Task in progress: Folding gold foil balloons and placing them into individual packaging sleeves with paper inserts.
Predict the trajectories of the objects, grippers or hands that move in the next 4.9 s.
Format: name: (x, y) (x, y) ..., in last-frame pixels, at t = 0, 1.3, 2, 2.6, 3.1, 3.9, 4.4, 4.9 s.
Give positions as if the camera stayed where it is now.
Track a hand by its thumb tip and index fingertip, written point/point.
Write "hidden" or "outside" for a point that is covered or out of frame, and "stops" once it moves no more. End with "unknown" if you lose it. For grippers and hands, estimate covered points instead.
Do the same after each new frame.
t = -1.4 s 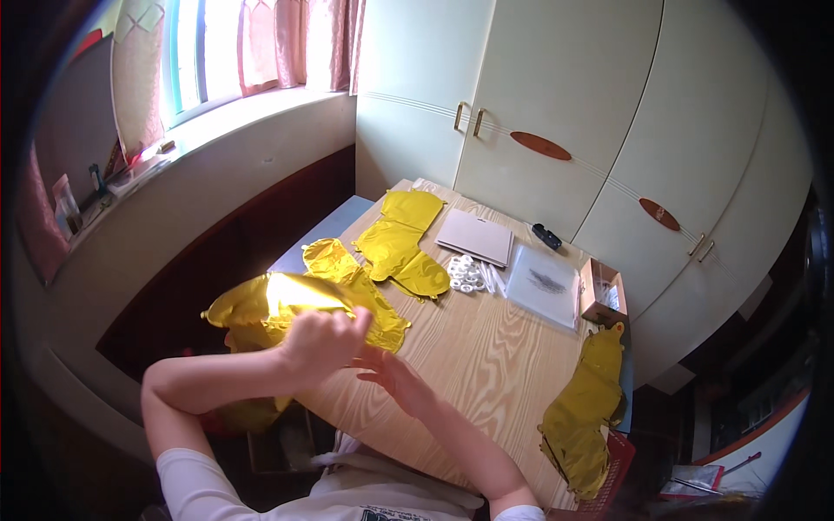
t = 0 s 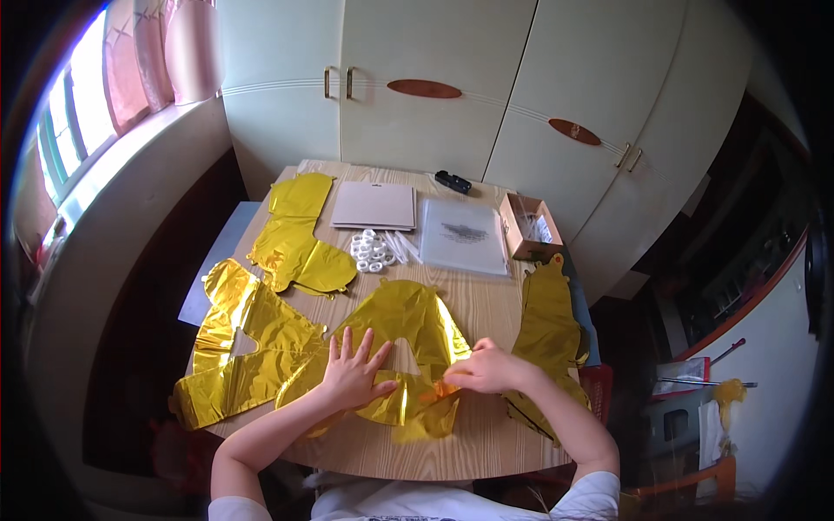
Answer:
gold foil letter A balloon: (395, 341) (334, 402) stops
gold foil letter balloon with rounded lobes: (550, 341) (543, 362) (602, 303) (668, 269) (445, 350) (416, 385) stops
left hand: (397, 386)/(387, 342) (458, 396)/(468, 358) (527, 397)/(543, 368) (533, 392)/(542, 363) (428, 327)/(423, 309) (407, 367)/(410, 327) stops
right hand: (447, 381)/(445, 380) (547, 370)/(539, 377) (652, 304)/(642, 291) (678, 268)/(669, 255) (423, 429)/(415, 414) (456, 365)/(453, 345) (444, 326)/(438, 309) (444, 322)/(440, 305)

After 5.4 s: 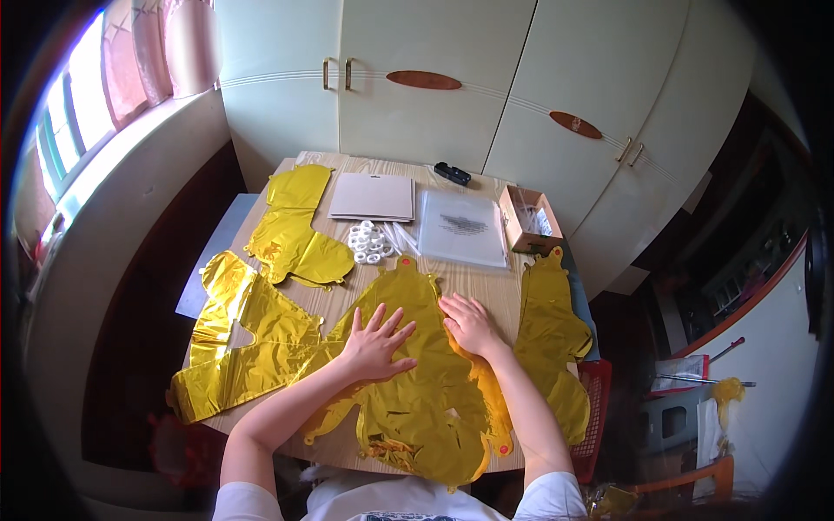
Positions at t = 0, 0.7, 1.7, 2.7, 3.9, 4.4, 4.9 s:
right hand: (446, 320)/(442, 302) (448, 356)/(450, 325) (446, 366)/(445, 336) outside (342, 263)/(342, 262) (340, 264)/(343, 261) (334, 263)/(342, 259)

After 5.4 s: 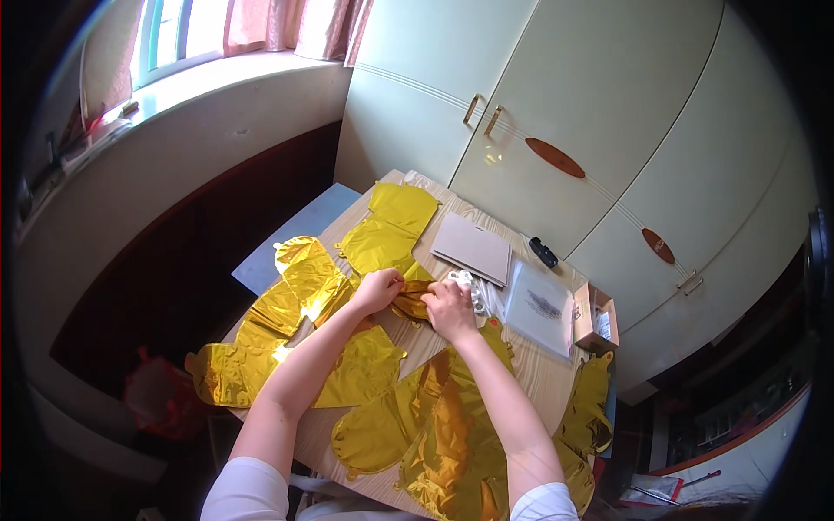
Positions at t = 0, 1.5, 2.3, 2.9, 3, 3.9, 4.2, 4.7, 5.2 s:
gold foil letter L balloon: (387, 247) (395, 218) (416, 159) (416, 264) (434, 272) (477, 426) (466, 432) stops
left hand: (402, 285)/(401, 281) (391, 213)/(385, 213) (419, 145)/(418, 141) (431, 239)/(428, 236) (458, 255)/(460, 253) (472, 512)/(491, 489) (457, 430)/(478, 391) (461, 438)/(479, 398) (461, 437)/(479, 398)
right hand: (427, 306)/(424, 297) (403, 318)/(396, 300) (397, 315)/(391, 296) (453, 463)/(461, 432) (466, 473)/(475, 445) (499, 485)/(506, 463) (502, 487)/(504, 471) (520, 467)/(520, 454) (504, 441)/(507, 423)

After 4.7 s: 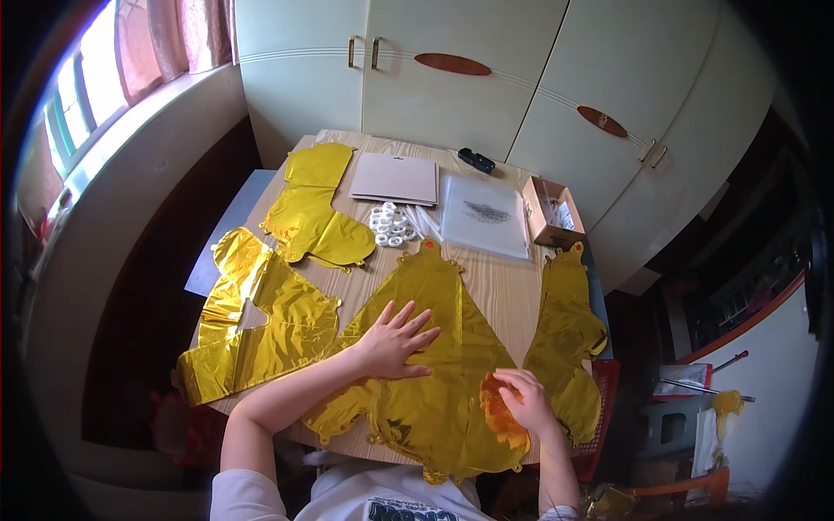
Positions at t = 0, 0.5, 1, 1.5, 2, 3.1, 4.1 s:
gold foil letter balloon with rounded lobes: (480, 354) (480, 354) (480, 354) (480, 354) (480, 354) (479, 342) (456, 356)
right hand: (501, 389)/(497, 375) (478, 365)/(477, 344) unknown

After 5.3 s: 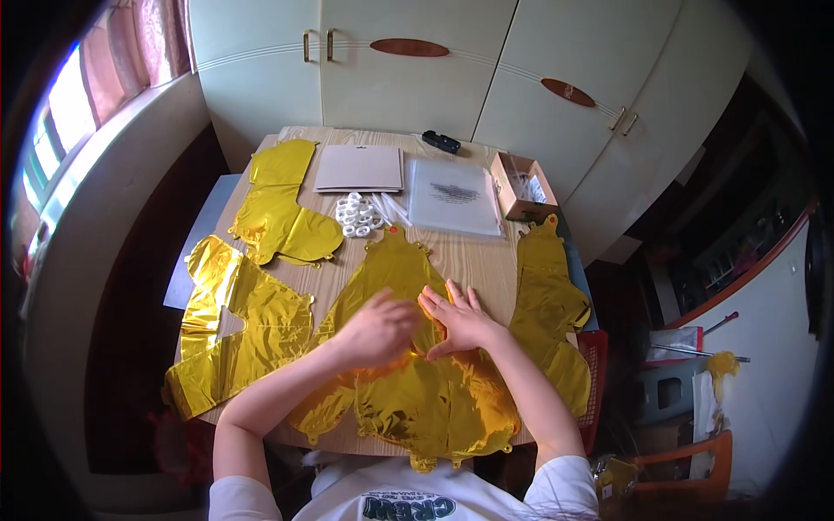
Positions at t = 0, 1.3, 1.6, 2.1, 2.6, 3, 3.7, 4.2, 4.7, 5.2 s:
gold foil letter balloon with rounded lobes: (437, 341) (468, 380) (468, 380) (436, 407) (414, 402) (424, 399) (426, 392) (441, 373) (454, 365) (455, 366)
left hand: (404, 341)/(415, 324) (425, 360)/(443, 334) (423, 361)/(441, 332) unknown
right hand: (429, 363)/(423, 295) (507, 446)/(518, 440) (489, 459)/(484, 459) (418, 448)/(424, 444) (395, 452)/(395, 443) (443, 430)/(443, 403) (436, 430)/(433, 403) (428, 437)/(439, 391) (428, 445)/(438, 389) (416, 439)/(421, 397)

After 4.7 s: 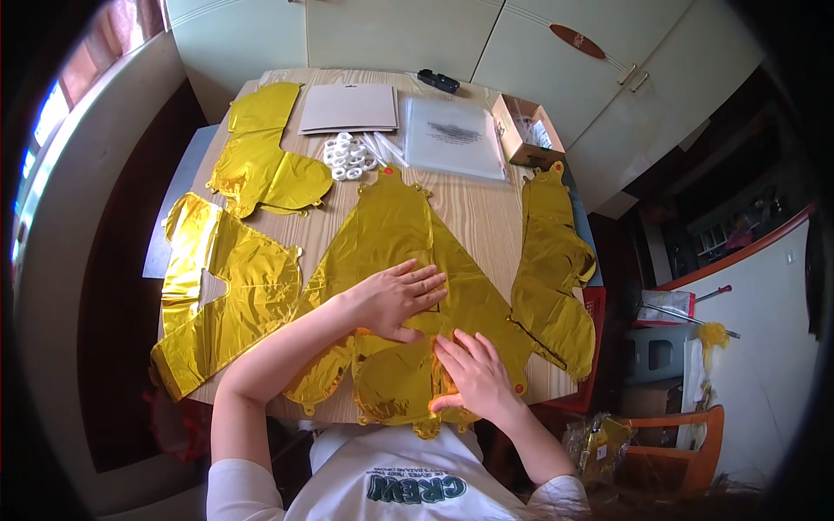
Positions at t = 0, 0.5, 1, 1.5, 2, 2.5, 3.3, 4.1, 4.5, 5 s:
gold foil letter balloon with rounded lobes: (456, 319) (457, 320) (455, 317) (458, 320) (464, 337) (467, 347) (425, 358) stops
left hand: (416, 338)/(443, 288) (415, 341)/(445, 290) (412, 359)/(447, 291) (412, 360)/(447, 291) unknown
right hand: (430, 408)/(440, 346) (418, 402)/(422, 356) (419, 411)/(433, 343) (429, 426)/(441, 350) (451, 453)/(440, 403) (478, 388)/(502, 369) (400, 402)/(411, 398) (443, 401)/(436, 379) (441, 401)/(437, 381) (437, 400)/(438, 374)

